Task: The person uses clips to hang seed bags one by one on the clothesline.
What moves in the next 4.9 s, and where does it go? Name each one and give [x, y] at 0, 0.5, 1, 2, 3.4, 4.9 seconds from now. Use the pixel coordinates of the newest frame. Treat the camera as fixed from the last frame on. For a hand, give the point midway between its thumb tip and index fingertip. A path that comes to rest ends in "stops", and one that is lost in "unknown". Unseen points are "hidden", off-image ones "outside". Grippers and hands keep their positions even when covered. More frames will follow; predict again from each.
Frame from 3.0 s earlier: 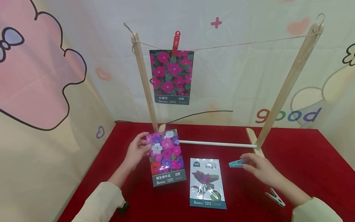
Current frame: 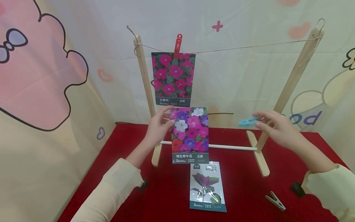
multicolored petunia seed bag: [190, 135] [194, 132] [199, 128] [207, 117] [215, 102] [218, 87]
light blue clothespin: [248, 123] [250, 117] [250, 109] [250, 90] [248, 65] [238, 44]
left hand: [176, 113] [181, 110] [185, 105] [193, 95] [199, 81] [199, 68]
right hand: [250, 120] [251, 114] [252, 107] [251, 87] [249, 64] [240, 43]

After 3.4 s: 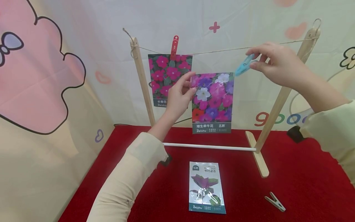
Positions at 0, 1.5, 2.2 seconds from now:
multicolored petunia seed bag: [212, 103] [215, 88] [214, 85]
light blue clothespin: [245, 65] [234, 44] [228, 40]
left hand: [196, 83] [196, 69] [195, 65]
right hand: [246, 65] [237, 44] [230, 40]

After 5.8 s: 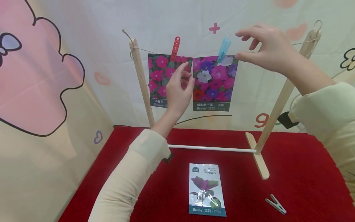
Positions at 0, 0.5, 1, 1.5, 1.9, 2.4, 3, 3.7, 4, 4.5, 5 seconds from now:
left hand: [192, 73] [189, 80] [187, 86] [187, 92] [187, 97] [185, 103] [187, 113] [187, 121] [186, 124] [189, 130] [190, 136]
right hand: [234, 50] [237, 64] [238, 76] [239, 84] [241, 88] [240, 99] [239, 114] [241, 123] [242, 127] [246, 133] [248, 137]

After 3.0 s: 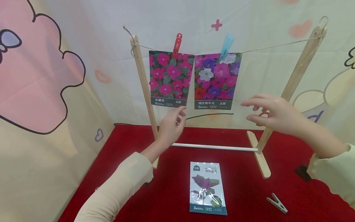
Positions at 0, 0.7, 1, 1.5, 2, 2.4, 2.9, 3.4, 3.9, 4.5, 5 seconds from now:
left hand: [188, 112] [188, 119] [188, 123] [190, 128] [191, 135] [192, 139] [194, 150] [194, 157] [195, 162] stops
right hand: [242, 113] [243, 122] [244, 126] [248, 132] [250, 136] [251, 139] [252, 150] [255, 157] [256, 164] [258, 174] [260, 183]

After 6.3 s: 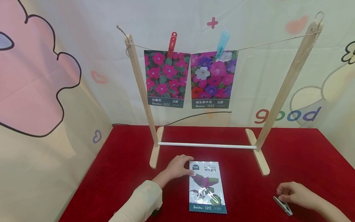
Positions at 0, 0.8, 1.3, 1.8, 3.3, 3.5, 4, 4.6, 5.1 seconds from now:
white seed bag with purple leaf picture: [206, 187] [206, 187] [206, 187] [206, 187] [206, 186] [206, 186] [205, 184] [205, 182] [205, 180]
white clothespin: [283, 205] [286, 208] [285, 208] [286, 207] [279, 195] [278, 193] [277, 189] [273, 183] [271, 177]
left hand: [194, 162] [194, 162] [194, 162] [194, 161] [193, 161] [193, 160] [193, 158] [192, 155] [194, 152]
right hand: [274, 192] [274, 193] [274, 200] [278, 197] [277, 189] [276, 187] [274, 183] [271, 177] [269, 171]

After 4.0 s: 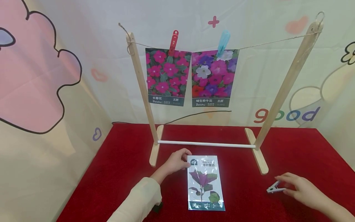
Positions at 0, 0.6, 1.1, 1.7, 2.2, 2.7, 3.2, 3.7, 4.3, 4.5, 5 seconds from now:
white seed bag with purple leaf picture: [205, 183] [204, 180] [204, 178] [206, 171] [208, 163] [212, 157] [216, 153] [223, 147] [227, 140] [228, 138] [232, 134]
white clothespin: [275, 188] [272, 181] [270, 176] [269, 162] [272, 153] [273, 144] [274, 136] [279, 128] [283, 116] [284, 113] [288, 104]
left hand: [193, 156] [192, 154] [193, 150] [194, 144] [196, 138] [198, 132] [201, 128] [206, 122] [210, 116] [212, 114] [214, 110]
right hand: [273, 182] [270, 176] [268, 170] [268, 157] [270, 148] [272, 140] [273, 132] [276, 124] [281, 114] [283, 111] [285, 103]

